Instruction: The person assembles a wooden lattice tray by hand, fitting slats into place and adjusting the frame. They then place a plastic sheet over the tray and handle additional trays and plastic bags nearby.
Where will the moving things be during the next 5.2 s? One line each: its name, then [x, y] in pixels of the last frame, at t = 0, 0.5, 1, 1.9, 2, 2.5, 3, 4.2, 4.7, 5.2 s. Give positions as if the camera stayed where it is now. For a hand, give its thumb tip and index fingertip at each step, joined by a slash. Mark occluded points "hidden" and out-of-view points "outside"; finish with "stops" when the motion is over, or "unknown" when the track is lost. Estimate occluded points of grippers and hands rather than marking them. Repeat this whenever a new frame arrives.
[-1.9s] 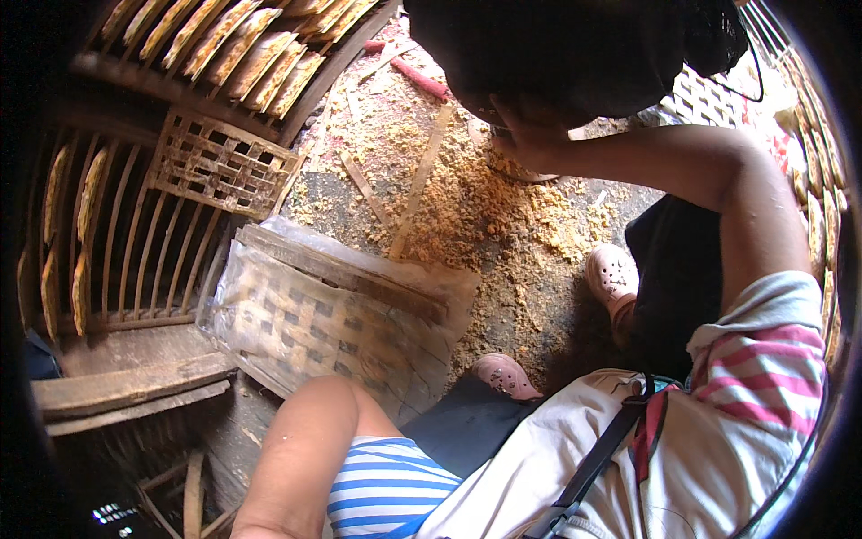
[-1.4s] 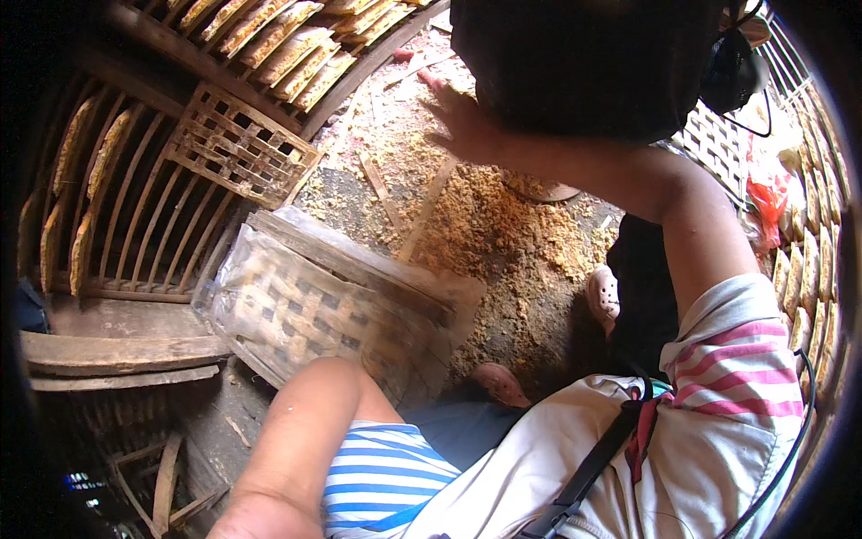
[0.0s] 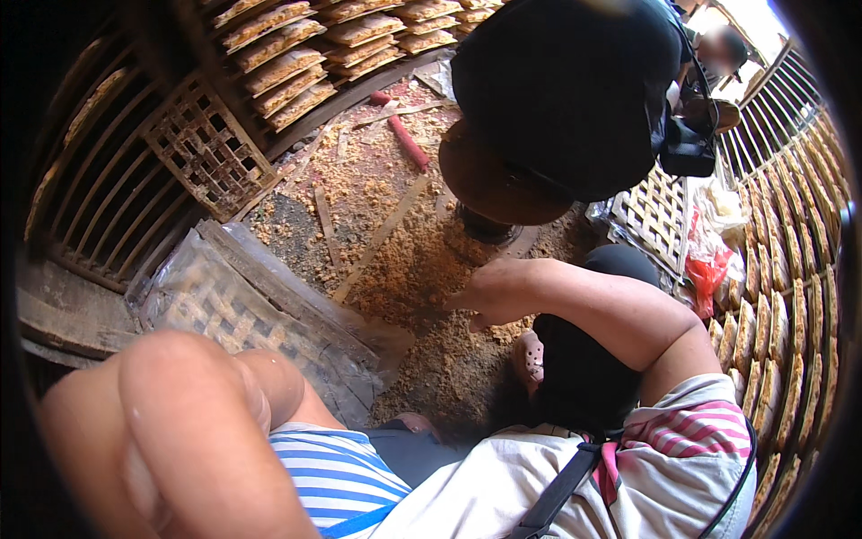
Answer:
right hand: [479, 332]/[455, 306] [473, 348]/[444, 320] [462, 359]/[434, 332] [465, 351]/[436, 326] [464, 349]/[438, 324] [464, 347]/[435, 319] [483, 293]/[441, 253] [520, 388]/[487, 284] [427, 124]/[416, 145] [449, 116]/[439, 139]

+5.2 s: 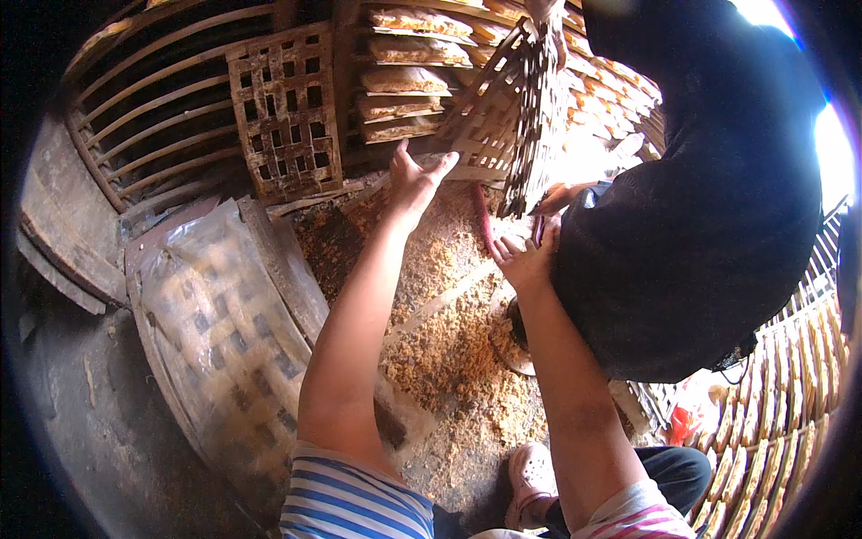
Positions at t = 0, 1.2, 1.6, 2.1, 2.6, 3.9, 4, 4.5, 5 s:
stack of woven bamboo trays: [512, 119] [438, 199] [450, 188] [450, 195] [464, 209] [477, 225] [484, 227] [487, 244] [505, 253]
left hand: [455, 155]/[406, 141] [397, 256]/[408, 225] [421, 239]/[423, 220] [403, 268]/[399, 263] [413, 295]/[428, 262] [463, 340]/[457, 300] [468, 336]/[461, 295] [474, 355]/[471, 310] [479, 375]/[475, 330]
right hand: [555, 225]/[524, 236] [452, 285]/[439, 287] [446, 285]/[430, 284] [432, 286]/[427, 291] [525, 174]/[527, 189] [504, 191]/[536, 166] [514, 184]/[542, 161] [522, 177]/[542, 179] [535, 223]/[562, 188]

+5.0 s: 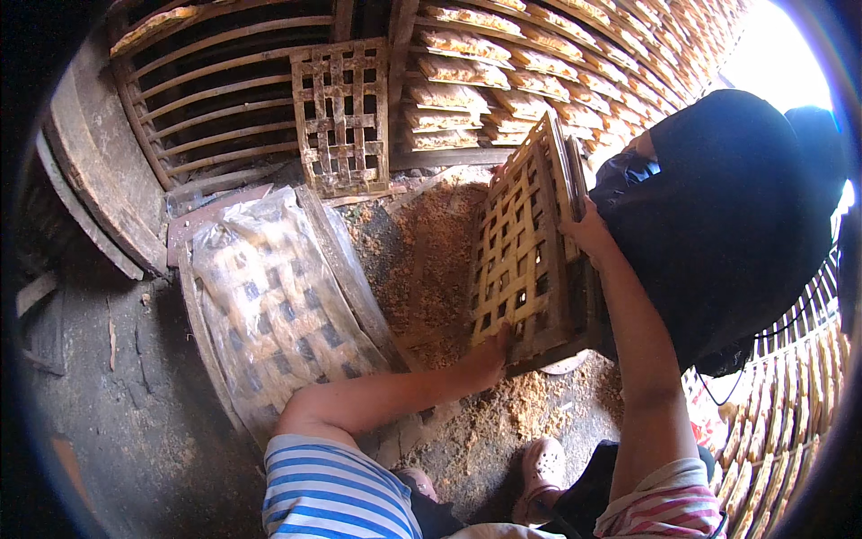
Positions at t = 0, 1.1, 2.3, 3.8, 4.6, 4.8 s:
stack of woven bamboo trays: [532, 249] [446, 306] [462, 322] [511, 326] stops
woven bamboo lattice tray: hidden [480, 304] [538, 294] [450, 249] [520, 269] [540, 264]
left hand: [503, 363]/[502, 320] [395, 289]/[429, 285] [419, 297]/[423, 301] [205, 178]/[259, 150] [527, 195]/[471, 145] [567, 211]/[508, 154]
right hand: [559, 225]/[583, 197] [419, 356]/[432, 313] [567, 296]/[559, 245] [550, 238]/[566, 209] [516, 349]/[494, 343] [516, 369]/[492, 348]

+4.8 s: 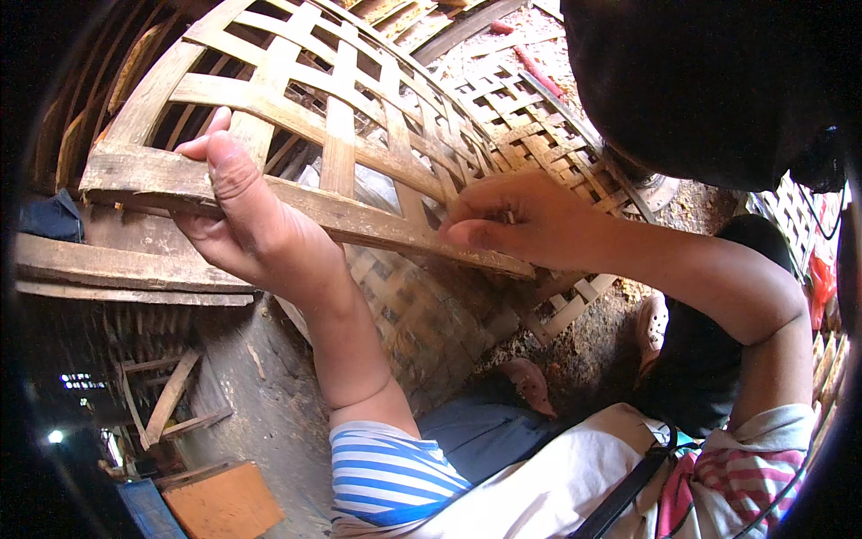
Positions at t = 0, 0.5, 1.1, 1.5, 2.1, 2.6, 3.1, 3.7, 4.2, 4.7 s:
woven bamboo lattice tray: [350, 135] [358, 130] [369, 102] [397, 83] [495, 69] [517, 42] [463, 58] [447, 65] [457, 61] [497, 77]
left hand: [210, 143]/[206, 127] [232, 147]/[205, 132] [237, 137]/[227, 119] [226, 142]/[243, 106] [237, 206]/[203, 138] [269, 175]/[275, 104] [256, 129]/[261, 81] [238, 137]/[253, 95] [271, 98]/[286, 62] [321, 47]/[318, 19]
right hand: [455, 243]/[440, 226] [532, 289]/[494, 243] [438, 320]/[396, 187] [461, 267]/[453, 179] [488, 260]/[442, 236] [471, 235]/[420, 162] [497, 237]/[438, 212] [489, 242]/[444, 210] [485, 264]/[469, 229] [347, 456]/[332, 373]

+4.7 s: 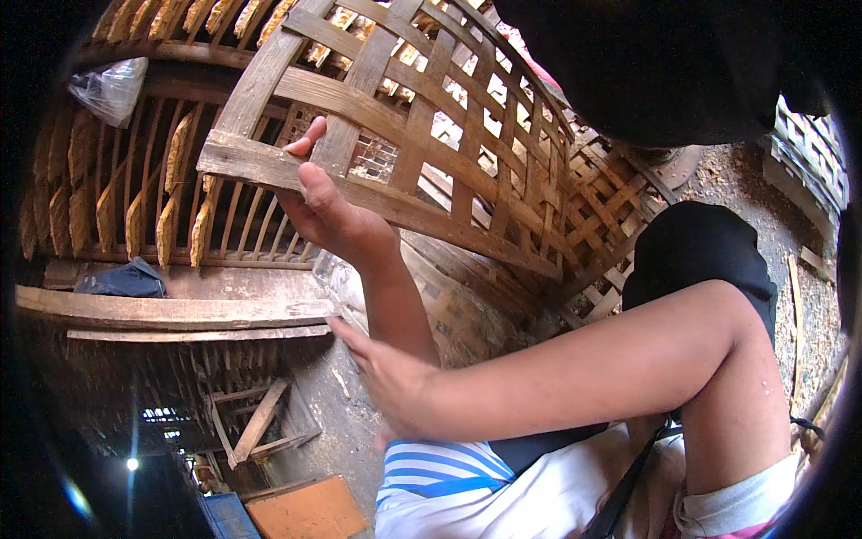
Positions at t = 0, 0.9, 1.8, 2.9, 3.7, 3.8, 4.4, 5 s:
woven bamboo lattice tray: [431, 135] [416, 132] [399, 120] [407, 107] [426, 103] [426, 107] [429, 150] [435, 140]
left hand: [302, 168]/[299, 139] [273, 241]/[264, 204] [283, 227]/[283, 189] [286, 194]/[281, 162] [310, 169]/[290, 132] [310, 170]/[294, 131] [291, 205]/[275, 182] [302, 198]/[272, 174]
right hand: [386, 431]/[380, 370] [468, 250]/[448, 234] [439, 225]/[440, 217] [382, 301]/[350, 273] [386, 363]/[378, 312] [391, 355]/[367, 303] [595, 255]/[594, 242] [533, 277]/[525, 261]

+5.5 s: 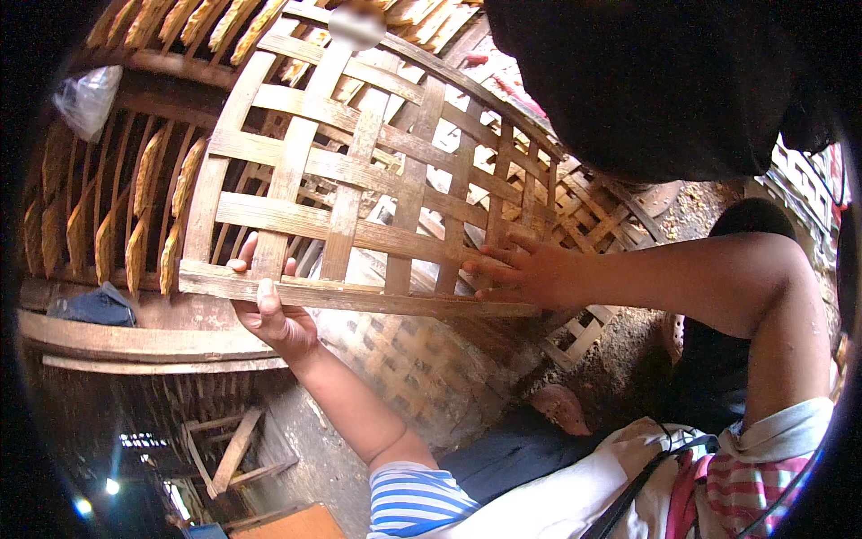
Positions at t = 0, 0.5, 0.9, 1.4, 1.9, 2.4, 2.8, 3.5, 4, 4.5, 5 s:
woven bamboo lattice tray: [384, 168] [332, 269] [403, 290] [356, 291] [341, 317] [379, 331] [349, 367] [373, 324] [376, 354] [391, 340] [396, 338]
left hand: [271, 287]/[239, 259] [182, 364]/[185, 341] [207, 359]/[221, 337] [198, 347]/[204, 324] [231, 338]/[225, 321] [273, 347]/[273, 344] [263, 335]/[261, 308] [230, 383]/[253, 347] [321, 382]/[323, 375] [349, 379]/[344, 375] [348, 381]/[341, 380]
right hand: [526, 298]/[476, 289] [481, 153]/[479, 128] [473, 226]/[498, 227] [487, 300]/[505, 307] [463, 354]/[478, 384] [446, 398]/[459, 428] [457, 424]/[473, 434] [456, 321]/[475, 331] [433, 325]/[456, 320] [454, 337]/[462, 317] [455, 338]/[462, 322]

